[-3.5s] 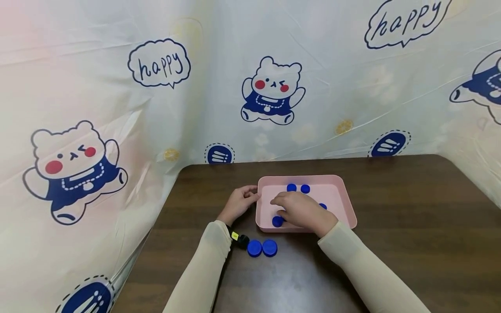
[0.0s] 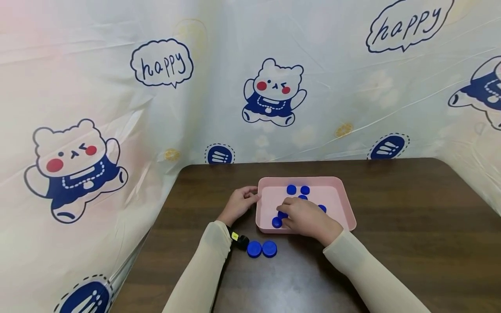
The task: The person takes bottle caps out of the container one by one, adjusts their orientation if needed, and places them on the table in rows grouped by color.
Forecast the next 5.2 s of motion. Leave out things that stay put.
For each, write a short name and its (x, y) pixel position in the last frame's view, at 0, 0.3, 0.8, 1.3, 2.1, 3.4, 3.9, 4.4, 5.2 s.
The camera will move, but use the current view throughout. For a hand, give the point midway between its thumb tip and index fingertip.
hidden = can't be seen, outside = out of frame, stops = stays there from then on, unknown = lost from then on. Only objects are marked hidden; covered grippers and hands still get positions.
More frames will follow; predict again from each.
small blue bottle cap: (283, 215) (284, 217) (284, 220) (284, 223) (284, 227) (279, 238) (279, 244) stops
right hand: (273, 217) (274, 219) (274, 223) (274, 227) (274, 230) (269, 240) (270, 246) (272, 249) (273, 250)

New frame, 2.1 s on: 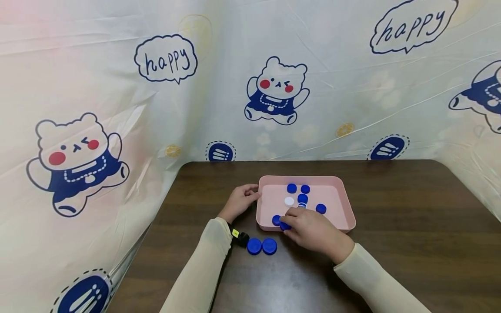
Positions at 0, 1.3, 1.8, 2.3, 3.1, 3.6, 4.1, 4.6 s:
small blue bottle cap: (285, 225) (280, 236) (280, 242) stops
right hand: (275, 228) (270, 238) (271, 244) (272, 246) stops

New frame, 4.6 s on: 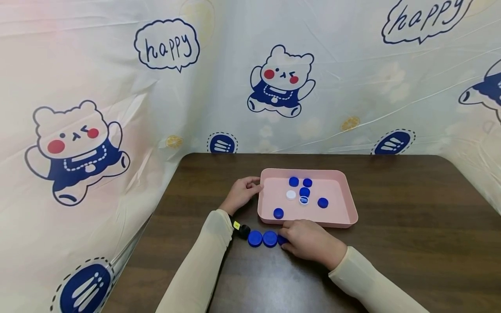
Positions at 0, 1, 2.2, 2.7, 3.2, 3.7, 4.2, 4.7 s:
right hand: (274, 243) (272, 243) (267, 234) (268, 223) (269, 210) (267, 206) (265, 205) (262, 206)

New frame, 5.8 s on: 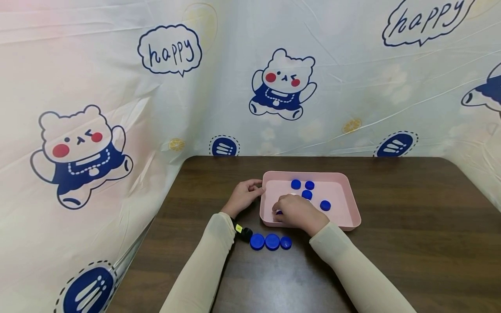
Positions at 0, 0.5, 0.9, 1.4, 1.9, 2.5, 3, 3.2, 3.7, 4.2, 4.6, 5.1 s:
small blue bottle cap: (279, 213) (280, 213) (282, 212) (283, 209) (286, 213) (297, 218) (297, 220) (297, 220) (297, 222) (295, 222) (297, 223) (298, 228)
right hand: (267, 218) (270, 217) (272, 214) (272, 211) (273, 215) (284, 221) (283, 223) (283, 224) (283, 224) (282, 224) (283, 226) (284, 231)

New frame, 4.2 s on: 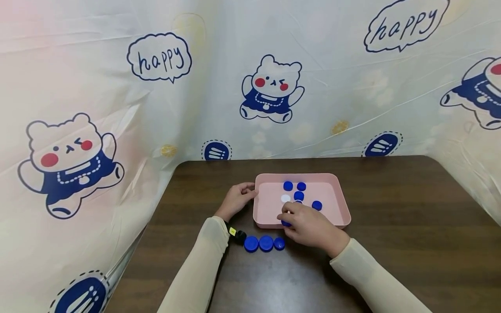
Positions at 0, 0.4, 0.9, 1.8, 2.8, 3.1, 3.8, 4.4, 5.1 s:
small blue bottle cap: (287, 223) (289, 224) (289, 228) (291, 234) (292, 239) (292, 240) stops
right hand: (274, 225) (275, 227) (277, 232) (280, 237) (281, 242) (281, 244) stops

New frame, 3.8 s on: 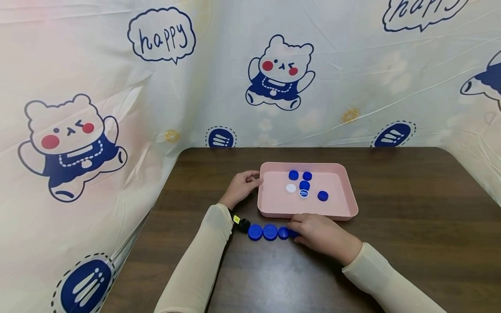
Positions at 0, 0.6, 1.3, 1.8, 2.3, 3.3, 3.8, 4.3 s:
right hand: (282, 237) (282, 237) (283, 237) (283, 237) (283, 235) (291, 220) (295, 208) (299, 201)

